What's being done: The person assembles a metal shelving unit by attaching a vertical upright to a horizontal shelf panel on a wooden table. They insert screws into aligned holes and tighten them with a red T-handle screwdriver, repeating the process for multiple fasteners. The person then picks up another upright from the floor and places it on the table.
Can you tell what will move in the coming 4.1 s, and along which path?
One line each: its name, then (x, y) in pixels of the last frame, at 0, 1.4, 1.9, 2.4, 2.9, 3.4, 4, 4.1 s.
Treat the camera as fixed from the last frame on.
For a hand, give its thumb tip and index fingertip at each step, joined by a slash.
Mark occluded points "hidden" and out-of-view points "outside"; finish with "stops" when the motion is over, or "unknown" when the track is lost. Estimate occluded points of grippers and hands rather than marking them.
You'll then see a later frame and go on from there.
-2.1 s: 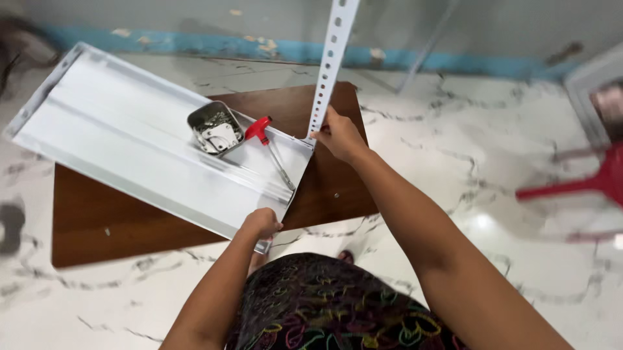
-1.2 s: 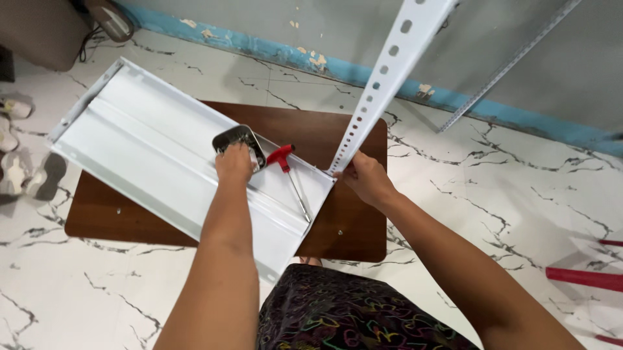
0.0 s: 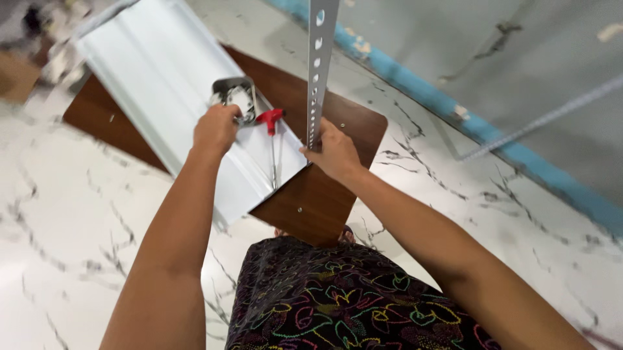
white slotted metal upright: (319, 68) (310, 75) (315, 74) (324, 75) (333, 73) (336, 72) (359, 65) (362, 61)
metal tin of screws and brackets: (235, 100) (235, 100) (235, 100) (235, 100) (235, 100) (235, 100) (239, 106) (243, 114)
left hand: (235, 121)/(240, 116) (311, 167)/(310, 170) (313, 166)/(312, 169) (297, 185)/(295, 181) (296, 181)/(297, 182) (273, 155)/(264, 150) (245, 139)/(248, 135) (250, 142)/(254, 143)
right hand: (302, 152)/(313, 132) (322, 157)/(312, 140) (322, 159)/(317, 145) (319, 160)/(316, 144) (321, 161)/(319, 144) (320, 160)/(316, 146) (315, 159)/(311, 148) (315, 163)/(313, 149)

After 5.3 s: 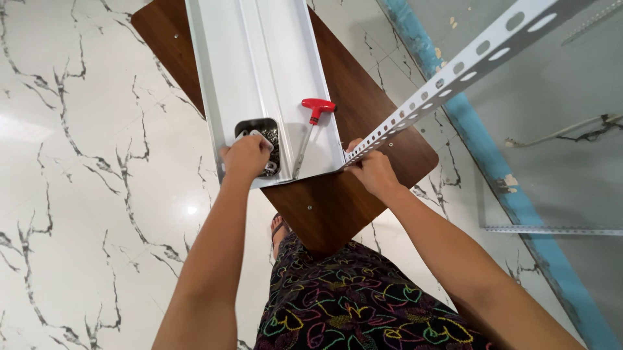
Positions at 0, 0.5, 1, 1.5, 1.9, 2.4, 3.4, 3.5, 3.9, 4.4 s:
white slotted metal upright: (454, 78) (435, 82) (425, 85) (415, 82) (417, 79) (404, 83) (415, 83) (409, 83) (397, 82) (397, 83)
left hand: (267, 152)/(267, 149) (267, 135)/(272, 139) (268, 133)/(267, 129) (314, 153)/(316, 148) (331, 166)/(333, 162) (332, 168)/(338, 164) (343, 174)/(341, 172) stops

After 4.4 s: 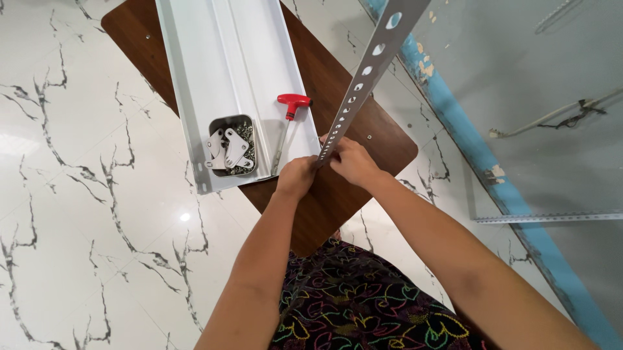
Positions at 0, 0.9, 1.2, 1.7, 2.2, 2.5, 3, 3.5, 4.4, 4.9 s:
white slotted metal upright: (366, 74) (424, 71) (456, 78) (420, 81) (355, 74) (333, 65) (315, 65) (322, 63) (330, 62) (330, 64)
metal tin of screws and brackets: (232, 146) (232, 146) (240, 154) (273, 164) (375, 182) (367, 159) (378, 150) stops
left hand: (317, 164)/(318, 164) (324, 170)/(326, 165) (331, 173)/(334, 167) (323, 167)/(328, 163) (319, 163)/(320, 161) (320, 168)/(320, 163) (324, 170)/(325, 163) stops
right hand: (333, 160)/(324, 141) (256, 165)/(249, 167) (259, 156)/(270, 146) (307, 162)/(315, 165) (396, 185)/(401, 185) (380, 164)/(387, 163) (390, 158)/(387, 154) (392, 139)/(383, 144) (387, 142)/(385, 141) (365, 201)/(359, 195)

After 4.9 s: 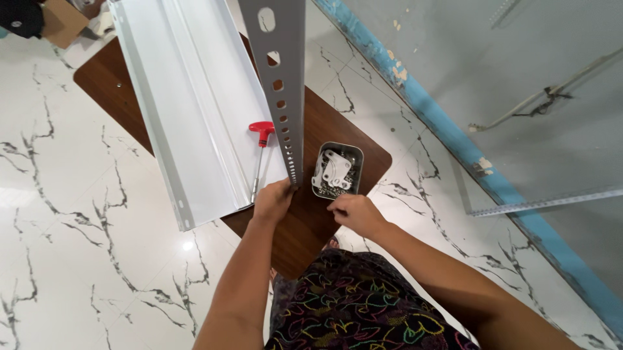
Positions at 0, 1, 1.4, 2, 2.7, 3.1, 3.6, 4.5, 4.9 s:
white slotted metal upright: (285, 86) (328, 101) (338, 113) (337, 113) (335, 115) stops
right hand: (336, 214)/(330, 208) (300, 201)/(303, 195) (295, 193)/(301, 192) (299, 190)/(301, 191) (287, 199)/(299, 191) (294, 198)/(297, 194) (254, 236)/(258, 214) (287, 208)/(293, 196) (300, 208)/(297, 203)

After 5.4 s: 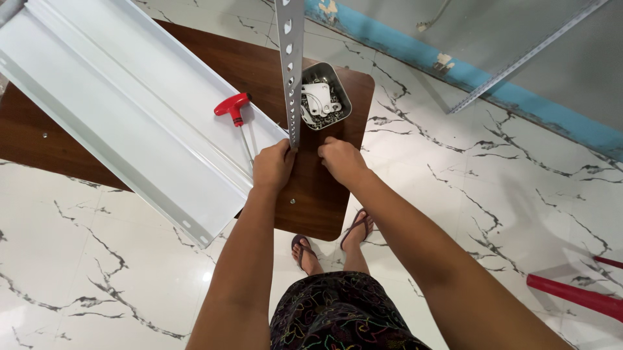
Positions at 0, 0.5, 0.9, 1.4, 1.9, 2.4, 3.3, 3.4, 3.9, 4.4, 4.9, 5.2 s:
white slotted metal upright: (292, 68) (292, 66) (296, 67) (296, 66) (296, 64) (297, 65) (297, 65) (297, 65) (297, 66) (298, 66) (317, 54) (319, 47)
red T-handle screwdriver: (238, 126) (238, 126) (238, 126) (238, 126) (238, 126) (238, 126) (238, 126) (238, 126) (238, 126) (238, 126) (238, 126) (231, 109)
right hand: (327, 162)/(325, 159) (303, 158)/(302, 151) (298, 154)/(300, 152) (297, 151)/(299, 150) (298, 155)/(302, 151) (301, 155)/(312, 154) (299, 160)/(307, 149) (299, 162)/(304, 153) (298, 158)/(303, 155) (306, 148)/(314, 150) (262, 175)/(263, 170) (236, 129)/(213, 118)

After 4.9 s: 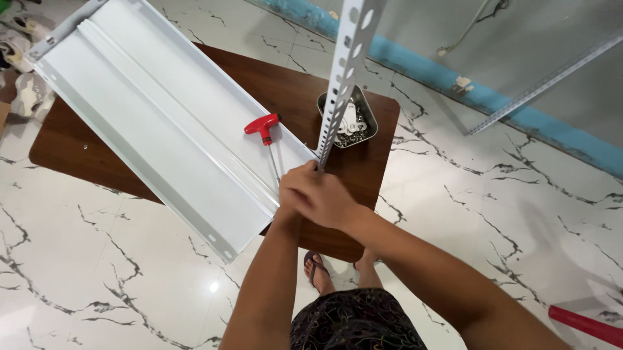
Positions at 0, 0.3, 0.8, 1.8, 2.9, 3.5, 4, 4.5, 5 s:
white slotted metal upright: (344, 74) (346, 68) (353, 64) (318, 63) (267, 71) (276, 74) (269, 74) (268, 76) (274, 75)
red T-handle screwdriver: (268, 145) (259, 125) (270, 141) (363, 216) (358, 202) (358, 200) (361, 200) (356, 204) (357, 204)
right hand: (290, 190)/(291, 186) (262, 144)/(241, 133) (272, 132)/(259, 122) (385, 244)/(396, 222) (378, 214)/(390, 197) (390, 211)/(394, 199) (385, 218)/(390, 206) (381, 220)/(380, 215) (378, 227)/(376, 223)

